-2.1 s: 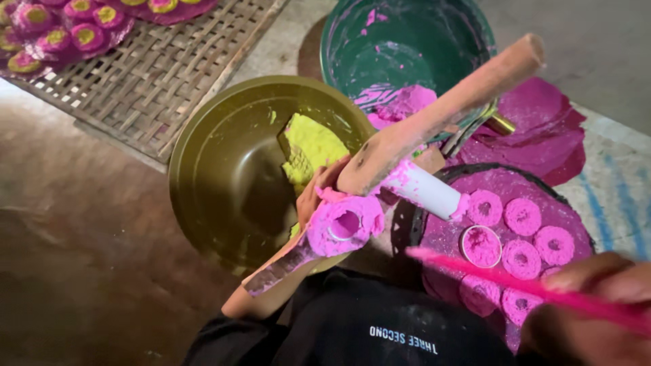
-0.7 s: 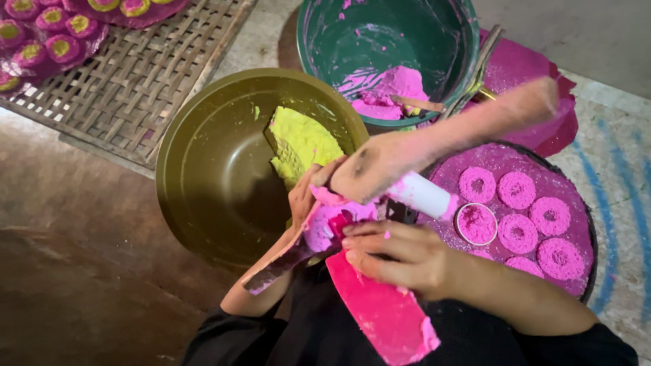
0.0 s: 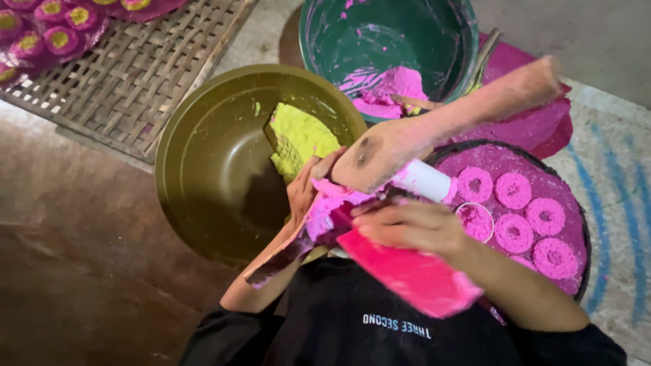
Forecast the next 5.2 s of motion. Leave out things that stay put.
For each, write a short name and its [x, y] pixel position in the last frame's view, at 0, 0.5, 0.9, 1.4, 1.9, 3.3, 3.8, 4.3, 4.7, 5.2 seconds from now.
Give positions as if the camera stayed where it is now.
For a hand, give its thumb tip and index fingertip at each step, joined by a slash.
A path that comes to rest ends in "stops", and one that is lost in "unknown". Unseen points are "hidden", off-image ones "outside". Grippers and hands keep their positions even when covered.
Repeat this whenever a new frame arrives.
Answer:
wooden dough press with brass nozzle: [358, 185] [356, 184] [354, 183] [330, 184] [356, 192] [338, 177] [357, 155] [355, 157] [361, 164] [393, 193]
red plastic scraper: [405, 266] [394, 268] [380, 286] [469, 299] [418, 312] [568, 121] [462, 141] stops
left hand: [346, 187]/[337, 161] [341, 180]/[337, 150] [341, 180]/[332, 153] [335, 183]/[319, 153] [351, 190]/[340, 160] [353, 190]/[337, 151] [361, 186]/[353, 145] [375, 181]/[367, 137] [375, 200]/[373, 171] [401, 235]/[399, 215]
right hand: [378, 257]/[367, 240] [371, 252]/[367, 237] [361, 258]/[363, 246] outside/[553, 336] [407, 278]/[404, 273] [542, 126]/[537, 120] [469, 144]/[469, 130] [395, 164]/[388, 150] [493, 195]/[492, 181] [496, 228]/[495, 223]

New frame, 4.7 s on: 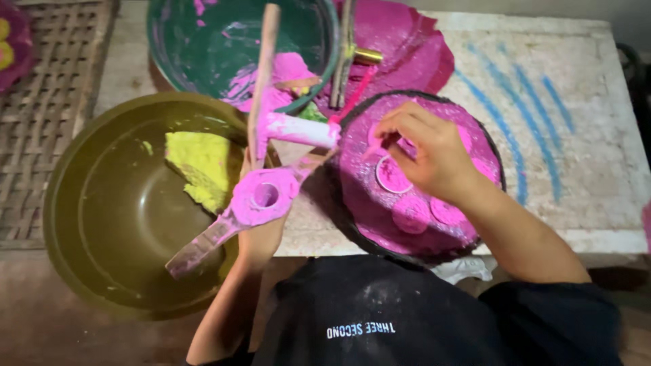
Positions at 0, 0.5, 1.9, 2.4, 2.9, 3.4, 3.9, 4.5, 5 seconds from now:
wooden dough press with brass nozzle: [264, 163] [311, 177] [292, 178] [317, 158] [256, 184] [280, 176] [212, 190] [248, 137] [298, 139]
wooden spatula with pink dough: [299, 84] [299, 84] [299, 84] [299, 84] [299, 84] [299, 84] [286, 80] [301, 172] [359, 166]
small lump of pink dough: [395, 174] [405, 174] [390, 185] [322, 180] [248, 219] [275, 205] [212, 224] [252, 163] hidden
left hand: [292, 191]/[278, 165] [334, 213]/[325, 195] [316, 203]/[301, 182] [341, 184]/[330, 162] [283, 208]/[271, 191] [288, 187]/[265, 165] [226, 210]/[213, 199] [254, 164]/[213, 146] [301, 159]/[267, 130]
right hand: [387, 149]/[378, 137] [417, 172]/[415, 168] [394, 195]/[399, 176] [378, 196]/[355, 170] [430, 177]/[414, 164] [338, 206]/[295, 193] [309, 84]/[307, 80] [332, 186]/[315, 166] [381, 184]/[367, 167]

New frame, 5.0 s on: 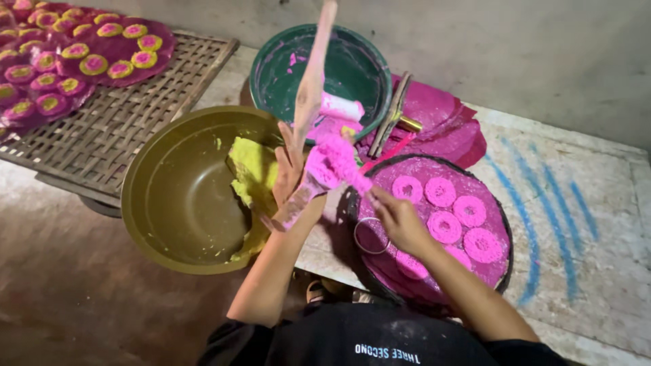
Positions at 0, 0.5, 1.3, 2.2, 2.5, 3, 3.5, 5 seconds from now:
wooden dough press with brass nozzle: [317, 142] [334, 150] [315, 176] [345, 194] [330, 190] [296, 160] [314, 146] [295, 121]
wooden spatula with pink dough: [362, 186] [382, 174] [347, 192] [353, 197] [356, 198] [369, 163] [366, 178] [342, 144]
left hand: [315, 160]/[296, 127] [316, 163]/[305, 128] [322, 200]/[320, 181] [336, 216]/[340, 205] [331, 188]/[339, 192] [294, 155]/[313, 155] [325, 161]/[300, 118] [307, 169]/[307, 156]
right hand: [377, 204]/[369, 189] [400, 194]/[392, 180] [404, 211]/[392, 198] [364, 213]/[363, 200] [404, 211]/[400, 197] [409, 195]/[393, 164] [376, 206]/[370, 190] [344, 160]/[343, 148]

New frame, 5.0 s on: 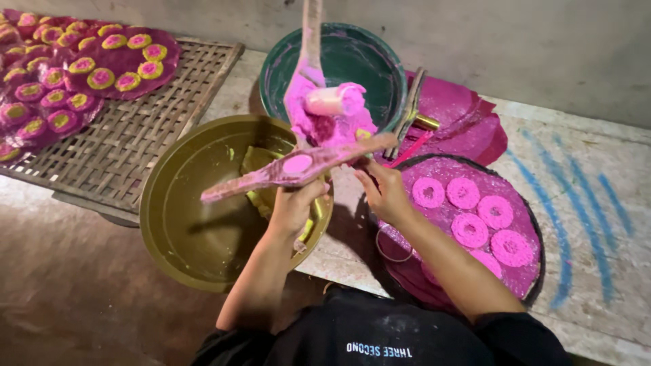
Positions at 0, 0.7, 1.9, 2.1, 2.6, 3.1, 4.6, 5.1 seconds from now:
wooden dough press with brass nozzle: [307, 137] [268, 154] [455, 230] [523, 228] [561, 249] [451, 242] [430, 217] [525, 213]
white ring mold: [395, 244] [395, 244] [381, 241] [379, 241] [407, 233] [425, 213] hidden [414, 232]
wooden spatula with pink dough: [356, 158] hidden [340, 143] stops
left hand: [322, 186]/[320, 172] [286, 204]/[287, 180] [410, 234]/[410, 205] [375, 231]/[369, 223] [396, 224]/[392, 221] [384, 176]/[419, 162] [377, 169]/[385, 169] [414, 248]/[410, 201]
right hand: [359, 174]/[357, 161] [367, 133]/[370, 99] [494, 303]/[464, 258] [515, 297]/[502, 255] [540, 302]/[528, 273] [502, 257]/[469, 285] [459, 226]/[464, 265] [578, 242]/[519, 249]

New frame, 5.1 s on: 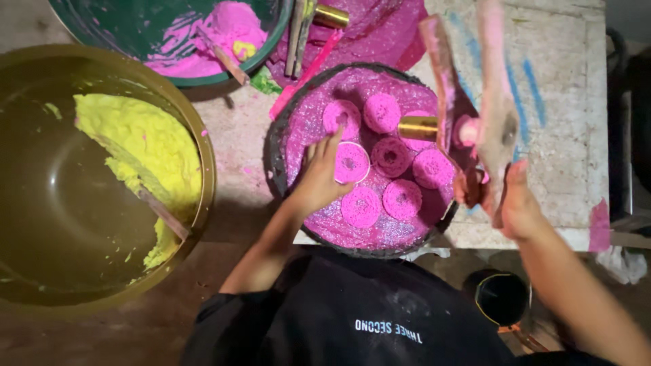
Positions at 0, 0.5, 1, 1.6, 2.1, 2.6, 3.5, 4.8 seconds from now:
wooden dough press with brass nozzle: [473, 132] [515, 166] [514, 171] [512, 174] [496, 167] [445, 156] [327, 154] [325, 145]
white ring mold: [348, 163] [335, 149] [297, 143] [291, 143] [299, 150] [293, 188] stops
left hand: [351, 181]/[339, 126] [335, 177]/[315, 117] [329, 163]/[335, 135] [343, 158]/[358, 135] [283, 142]/[279, 136] [276, 168]/[273, 152] [208, 120]/[239, 125] [228, 116]/[248, 122]
right hand: [530, 168]/[463, 172] [560, 211]/[486, 189] [552, 216]/[477, 194] [548, 223]/[480, 199] [530, 214]/[467, 197] [487, 194]/[430, 190] [363, 149]/[377, 181] [353, 145]/[368, 155]

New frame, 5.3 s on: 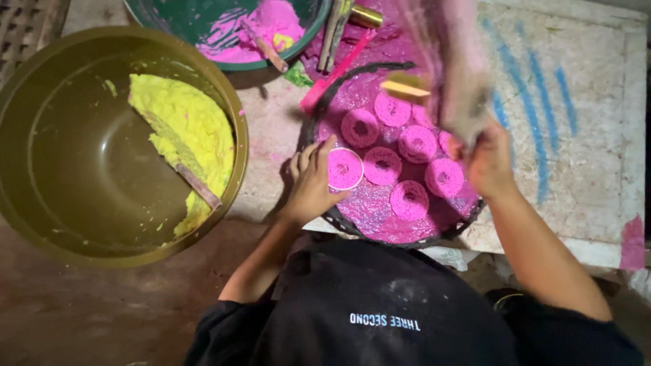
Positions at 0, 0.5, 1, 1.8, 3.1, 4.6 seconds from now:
wooden dough press with brass nozzle: [453, 86] [529, 150] [575, 134] [372, 299] [165, 47] [265, 94]
white ring mold: [342, 169] [290, 186] [370, 208] [379, 212] stops
wooden spatula with pink dough: [269, 52] [269, 52] [269, 52] [269, 52] [278, 13] [412, 182]
left hand: [348, 194]/[328, 138] [302, 200]/[265, 173] [372, 233]/[357, 181] [387, 296]/[396, 273] [188, 98]/[189, 93] [284, 141]/[284, 127]
right hand: [492, 129]/[457, 133] [528, 170]/[550, 178] [559, 162]/[556, 172] [448, 302]/[438, 253] [288, 37]/[287, 17] [446, 195]/[432, 179]

